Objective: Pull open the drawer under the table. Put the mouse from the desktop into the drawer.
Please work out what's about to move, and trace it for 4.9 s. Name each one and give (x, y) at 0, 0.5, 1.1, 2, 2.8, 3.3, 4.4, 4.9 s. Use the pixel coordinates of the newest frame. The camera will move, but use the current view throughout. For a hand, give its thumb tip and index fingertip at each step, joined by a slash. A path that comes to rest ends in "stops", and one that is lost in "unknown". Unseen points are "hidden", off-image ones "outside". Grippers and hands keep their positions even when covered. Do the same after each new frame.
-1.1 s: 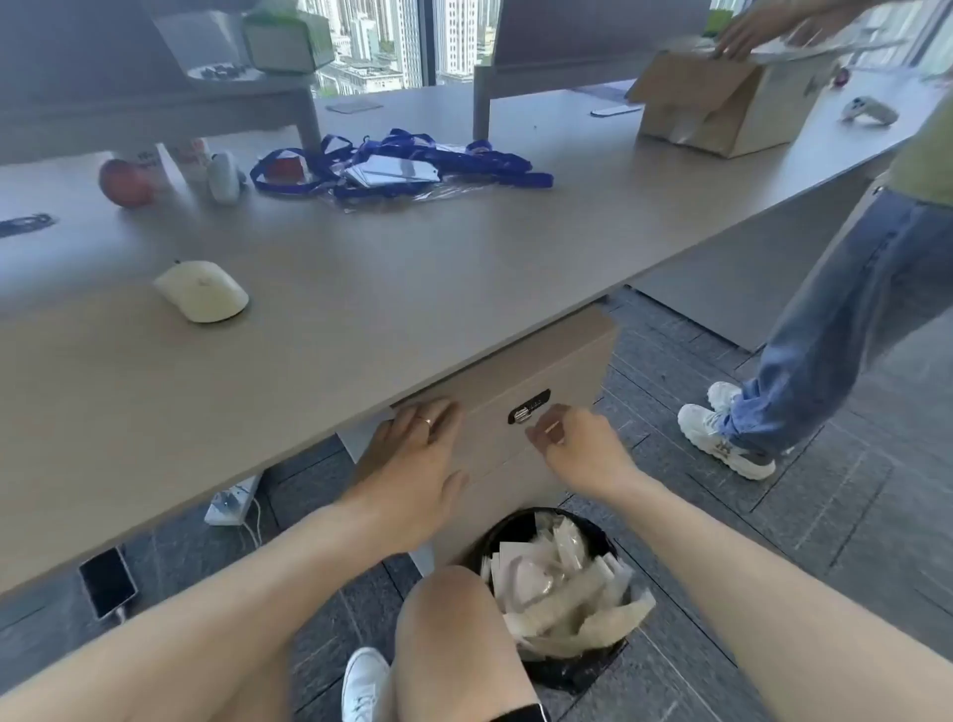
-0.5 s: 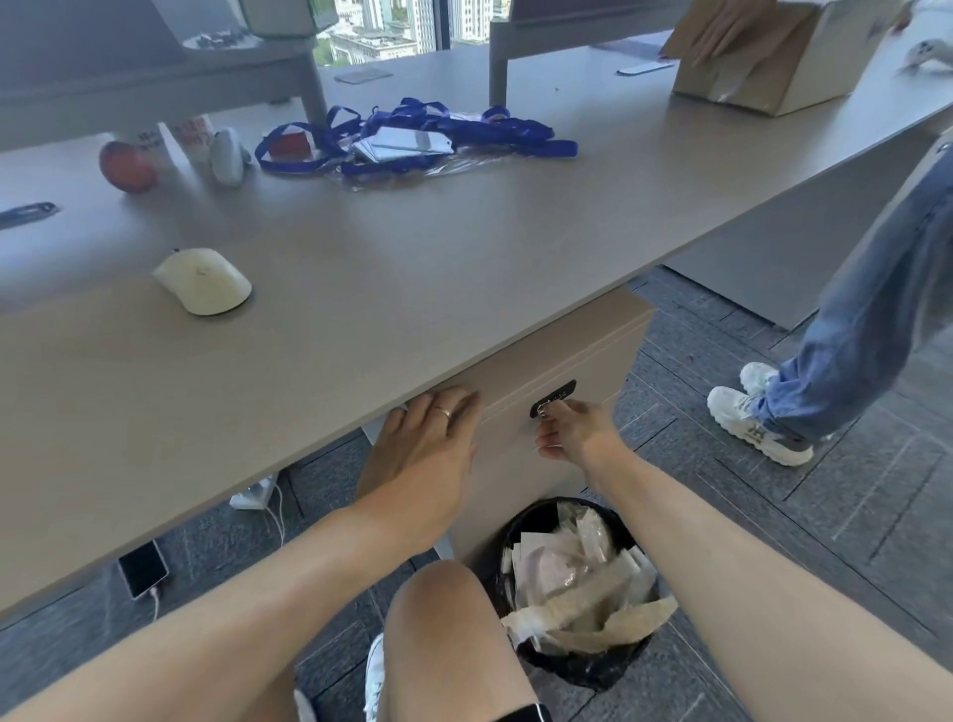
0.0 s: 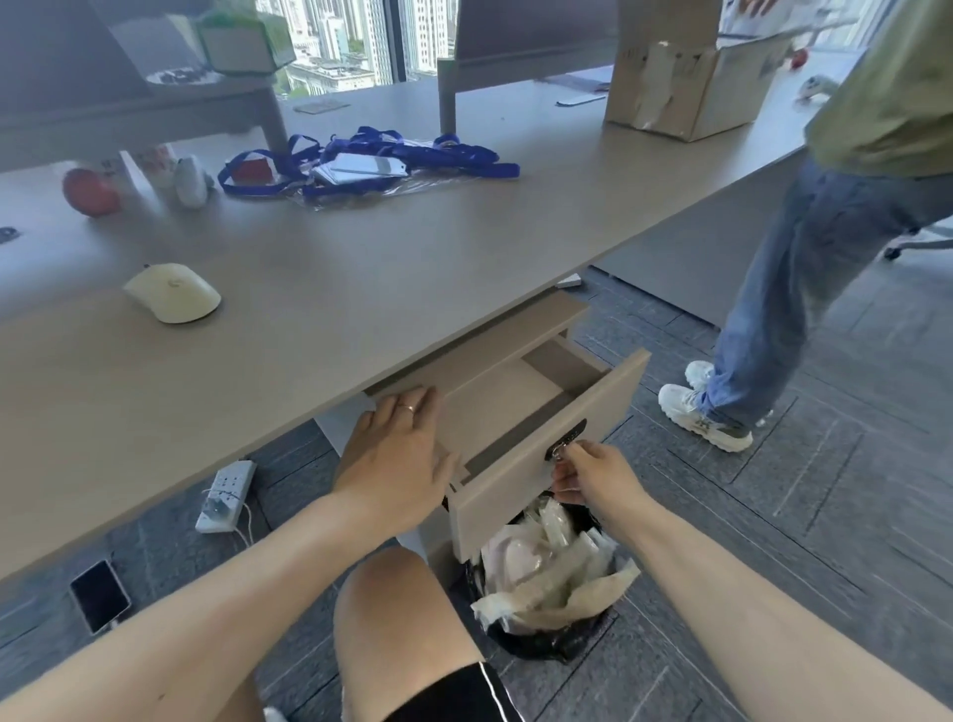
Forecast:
beige drawer with black lock: (542, 442) (584, 486) (569, 485) (559, 485) stops
white computer mouse: (174, 293) (174, 293) (174, 293) (143, 288) (361, 263) (581, 388) (509, 442) (509, 439)
left hand: (455, 442)/(435, 378) (503, 502)/(432, 393) (410, 399)/(404, 343) (1, 396)/outside (277, 383)/(258, 322) (494, 476)/(477, 390) (488, 482)/(446, 377) (490, 481)/(446, 374)
right hand: (566, 455)/(558, 466) (629, 506)/(617, 524) (610, 412)/(635, 425) (94, 316)/(95, 262) (364, 288)/(338, 244) (577, 415)/(557, 352) (515, 468)/(490, 422) (522, 464)/(492, 421)

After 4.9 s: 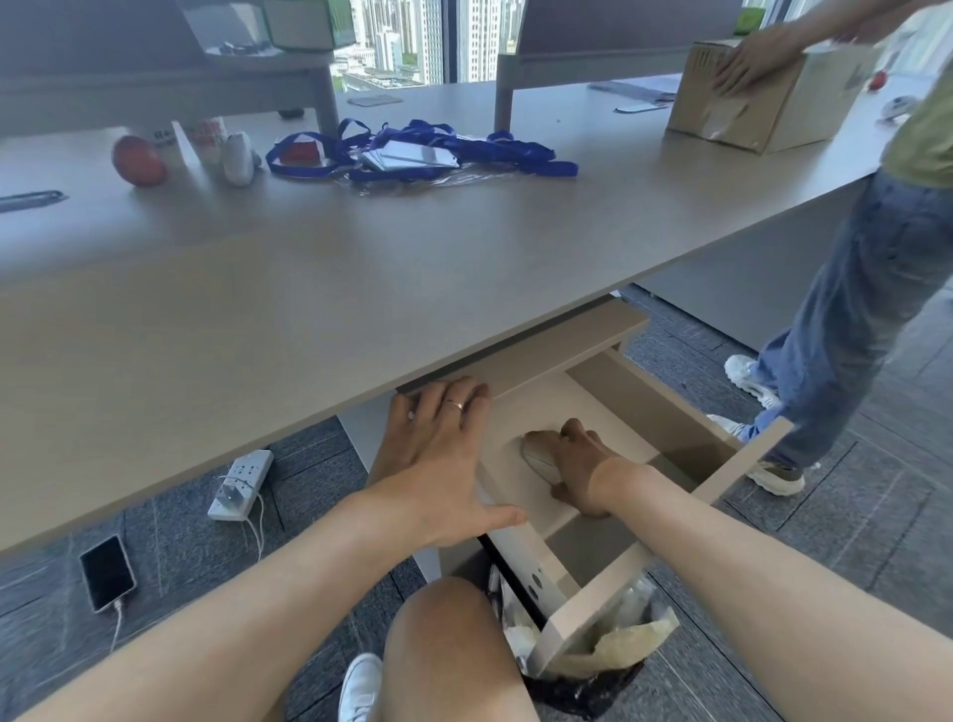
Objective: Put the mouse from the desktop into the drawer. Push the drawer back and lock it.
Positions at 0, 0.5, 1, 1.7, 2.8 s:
beige drawer with black lock: (614, 521) (614, 521) (635, 512) (592, 468) (523, 410)
white computer mouse: (546, 459) (564, 468) (576, 488) (576, 488) hidden
left hand: (530, 506)/(488, 379) (529, 514)/(486, 381) (537, 512)/(480, 395) (560, 509)/(491, 402) (420, 468)/(477, 403)
right hand: (560, 488)/(528, 436) (564, 471)/(553, 414) (722, 474)/(767, 464) (624, 456)/(636, 442) (543, 398)/(566, 376)

